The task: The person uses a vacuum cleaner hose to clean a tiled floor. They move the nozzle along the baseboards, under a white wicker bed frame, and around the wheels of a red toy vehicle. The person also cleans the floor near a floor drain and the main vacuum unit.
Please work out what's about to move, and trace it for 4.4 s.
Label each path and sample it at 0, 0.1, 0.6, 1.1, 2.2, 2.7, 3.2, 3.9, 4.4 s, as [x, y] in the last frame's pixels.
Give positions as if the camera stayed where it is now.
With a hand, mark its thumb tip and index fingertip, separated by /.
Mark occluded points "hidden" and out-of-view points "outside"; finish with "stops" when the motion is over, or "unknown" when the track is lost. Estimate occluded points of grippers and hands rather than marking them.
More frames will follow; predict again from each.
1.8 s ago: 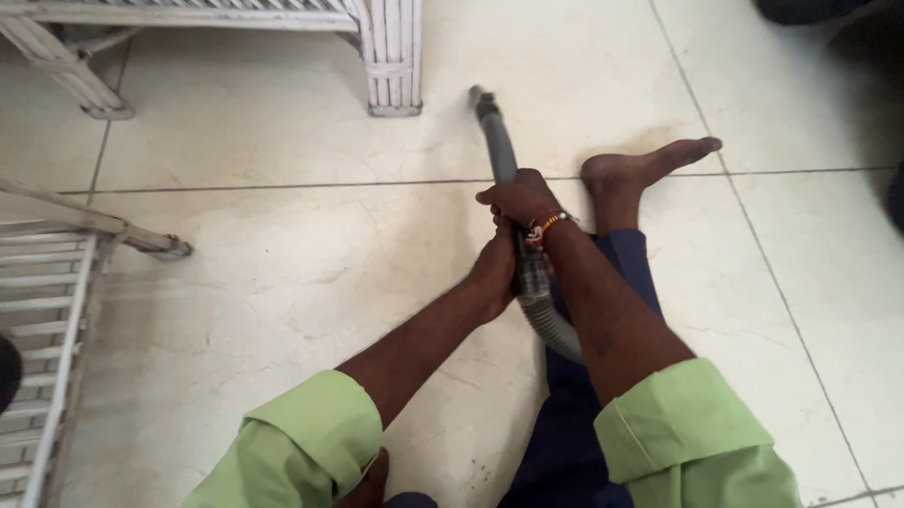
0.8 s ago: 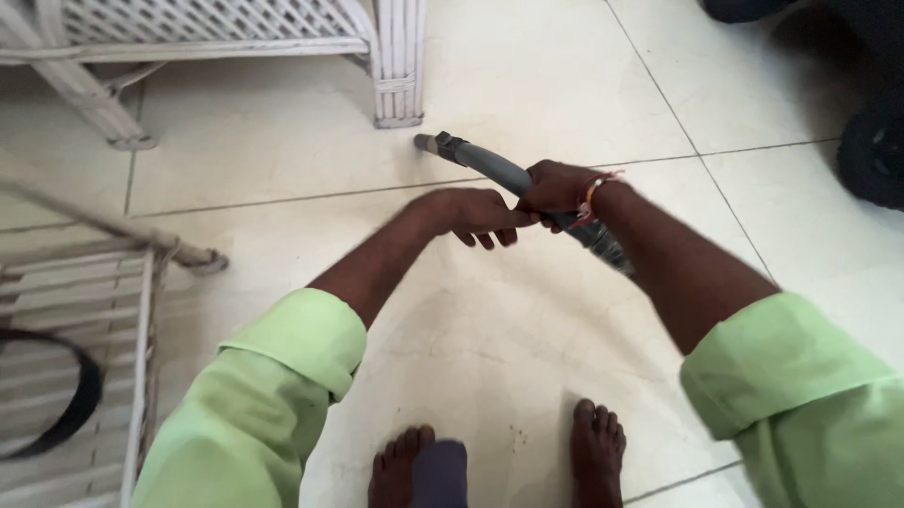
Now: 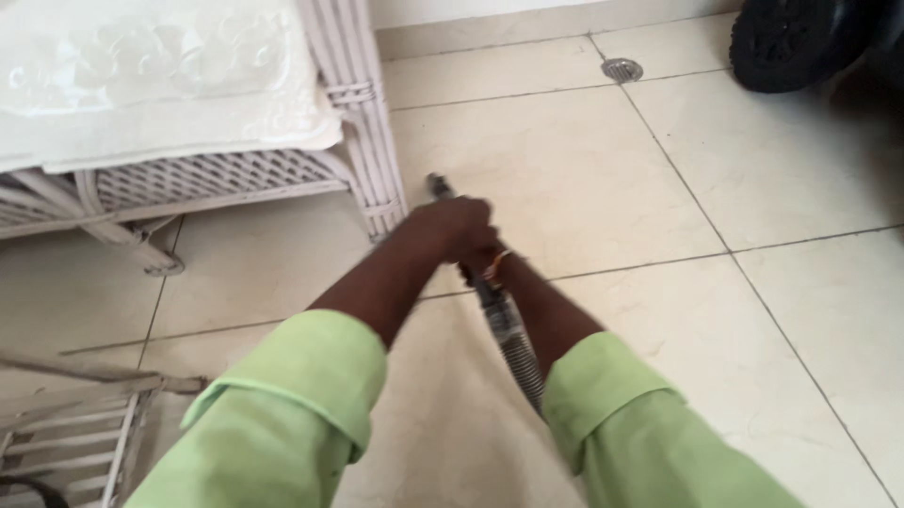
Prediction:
grey vacuum hose with nozzle: [477, 268] [457, 273] [472, 268] [640, 255] [515, 221] [502, 225] [534, 238] [488, 263] [585, 277]
left hand: [495, 235]/[475, 237] [474, 241]/[452, 237] [498, 197]/[485, 199] [662, 185]/[661, 187] [512, 194]/[511, 220] [490, 206]/[504, 230] [522, 241]/[556, 253] [537, 282]/[539, 300] [608, 296]/[597, 311]
right hand: [443, 258]/[452, 261] [424, 267]/[433, 268] [444, 265]/[458, 267] [613, 255]/[620, 260] [504, 218]/[503, 225] [489, 233]/[489, 236] [504, 233]/[518, 243] [445, 246]/[453, 220] [554, 225]/[573, 199]

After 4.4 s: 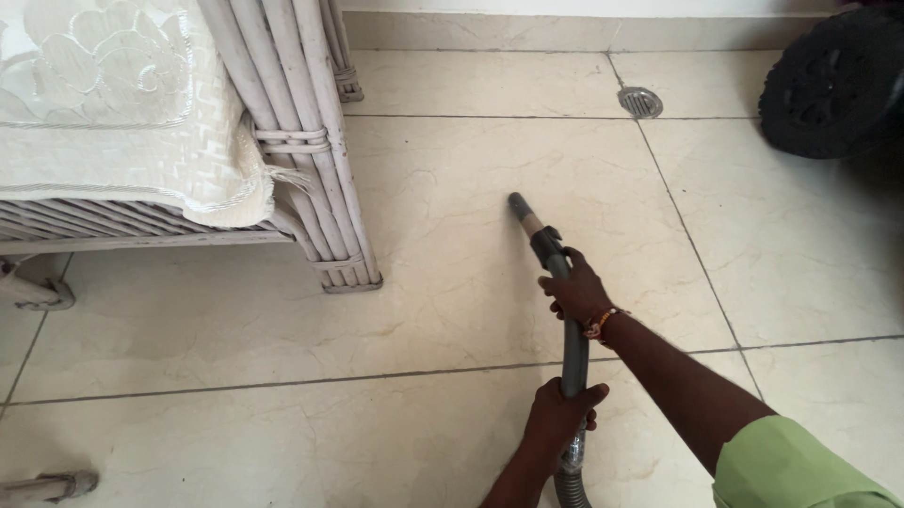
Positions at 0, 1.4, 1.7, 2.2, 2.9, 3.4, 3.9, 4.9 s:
grey vacuum hose with nozzle: [575, 353] [543, 348] [556, 337] [583, 323] [706, 251] [551, 205] [552, 199] [470, 198]
left hand: [603, 388]/[588, 399] [588, 377]/[575, 392] [591, 367]/[576, 379] [619, 361]/[591, 370] [730, 310]/[680, 298] [581, 265]/[555, 269] [587, 236]/[587, 248] [509, 237]/[502, 248]
right hand: [541, 282]/[564, 247] [493, 287]/[500, 253] [522, 263]/[535, 241] [546, 250]/[555, 262] [660, 182]/[680, 193] [504, 148]/[518, 152] [494, 152]/[504, 157] [415, 153]/[428, 155]

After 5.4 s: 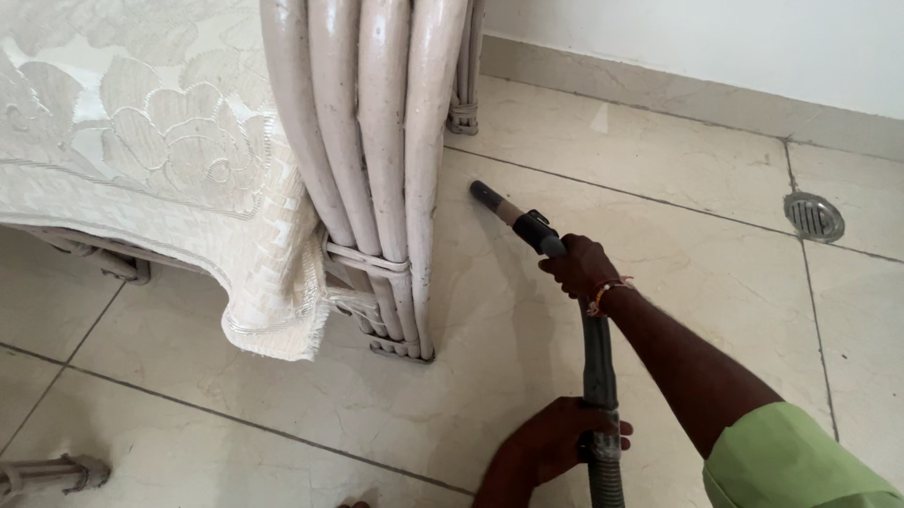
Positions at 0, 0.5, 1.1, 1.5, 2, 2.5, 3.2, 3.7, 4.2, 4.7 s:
grey vacuum hose with nozzle: [596, 343] [579, 346] [571, 344] [567, 345] [573, 346] [569, 343] [566, 349] [587, 349] [653, 371] [620, 384]
left hand: [611, 420]/[612, 420] [627, 416]/[604, 429] [595, 417]/[597, 412] [621, 416]/[562, 414] [601, 400]/[599, 409] [616, 421]/[562, 412] [593, 435]/[568, 419] [599, 419]/[610, 420] [693, 458]/[647, 456] [668, 477]/[653, 482]
right hand: [538, 262]/[552, 260] [521, 267]/[533, 262] [513, 262]/[525, 251] [508, 262]/[520, 248] [510, 261]/[521, 243] [515, 259]/[531, 246] [514, 262]/[529, 257] [523, 261]/[537, 258] [617, 273]/[630, 269] [575, 285]/[579, 284]

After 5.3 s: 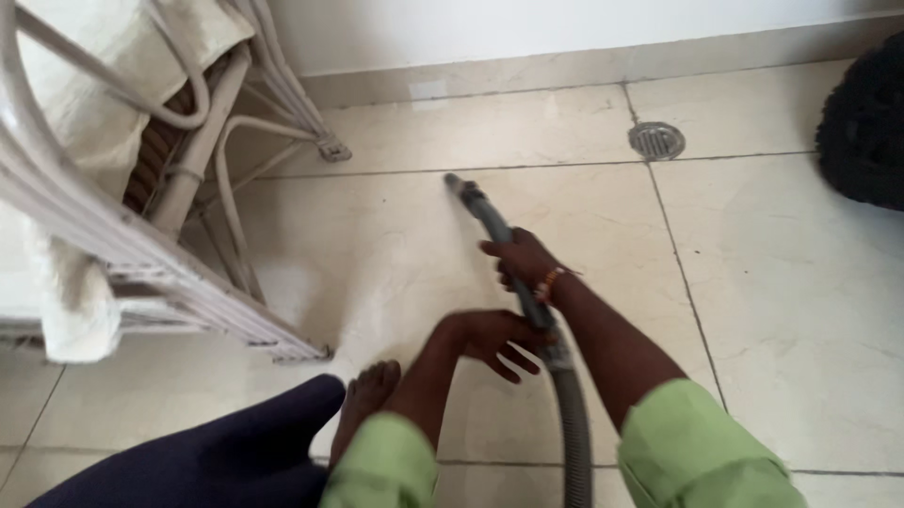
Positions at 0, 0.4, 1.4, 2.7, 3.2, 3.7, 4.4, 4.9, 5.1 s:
grey vacuum hose with nozzle: [528, 294] [619, 280] [663, 220] [511, 201] [415, 197] [451, 185] [440, 201] [486, 183] [447, 199]
left hand: [544, 339]/[552, 348] [587, 203]/[592, 194] [616, 202]/[617, 199] [473, 190]/[504, 203] [408, 198]/[435, 197] [449, 187]/[474, 182] [437, 203]/[463, 202] [481, 184]/[508, 183] [456, 202]/[470, 193]
right hand: [482, 244]/[495, 247] [574, 257]/[592, 258] [641, 244]/[642, 218] [476, 189]/[487, 192] [376, 192]/[391, 188] [414, 174]/[430, 171] [398, 192]/[412, 186] [448, 175]/[463, 169] [415, 193]/[424, 187]

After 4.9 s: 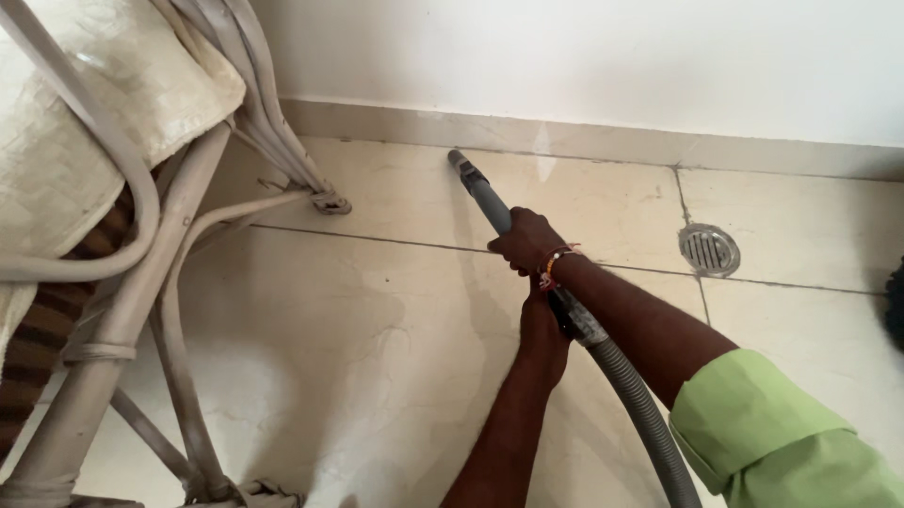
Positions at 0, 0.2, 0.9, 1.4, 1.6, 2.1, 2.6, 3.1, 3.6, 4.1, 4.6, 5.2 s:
grey vacuum hose with nozzle: [537, 265] [484, 280] [476, 341] [409, 318] [382, 303] [482, 315] [517, 287] [652, 303] [578, 289] [583, 269] [777, 334] [827, 335]
left hand: [534, 273]/[565, 270] [499, 292]/[514, 276] [497, 356]/[509, 333] [432, 338]/[446, 318] [396, 321]/[418, 306] [502, 328]/[518, 309] [534, 304]/[553, 289] [664, 325]/[696, 324] [622, 356]/[601, 341] [581, 340]/[565, 312] [719, 356]/[708, 318] [785, 372]/[771, 333]
right hand: [488, 247]/[505, 238] [443, 266]/[453, 255] [441, 336]/[444, 318] [375, 312]/[379, 291] [347, 298]/[355, 278] [446, 313]/[454, 292] [478, 282]/[497, 262] [608, 278]/[630, 277] [545, 267]/[560, 264] [572, 256]/[580, 246] [746, 301]/[764, 302] [794, 297]/[816, 302]

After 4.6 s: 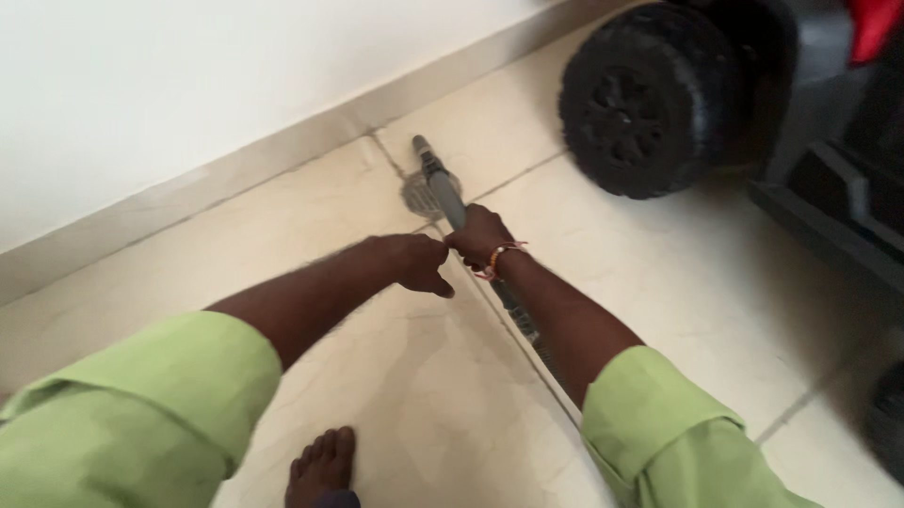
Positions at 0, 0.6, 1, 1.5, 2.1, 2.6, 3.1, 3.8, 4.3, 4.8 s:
grey vacuum hose with nozzle: [480, 254] [512, 234] [490, 207] [552, 254] [526, 265] [534, 275] [559, 302] [544, 313] [517, 327] [504, 359]
left hand: [450, 298]/[435, 267] [500, 280]/[487, 250] [494, 228]/[478, 219] [554, 277]/[546, 268] [496, 276]/[518, 206] [500, 251]/[526, 226] [530, 292]/[552, 257] [515, 305]/[533, 264] [491, 325]/[496, 277] [464, 371]/[465, 330]
right hand: [446, 241]/[461, 233] [478, 217]/[496, 211] [449, 178]/[478, 180] [508, 225]/[544, 221] [490, 252]/[517, 257] [510, 275]/[524, 258] [527, 296]/[550, 283] [510, 306]/[534, 291] [489, 323]/[508, 310] [473, 365]/[485, 364]

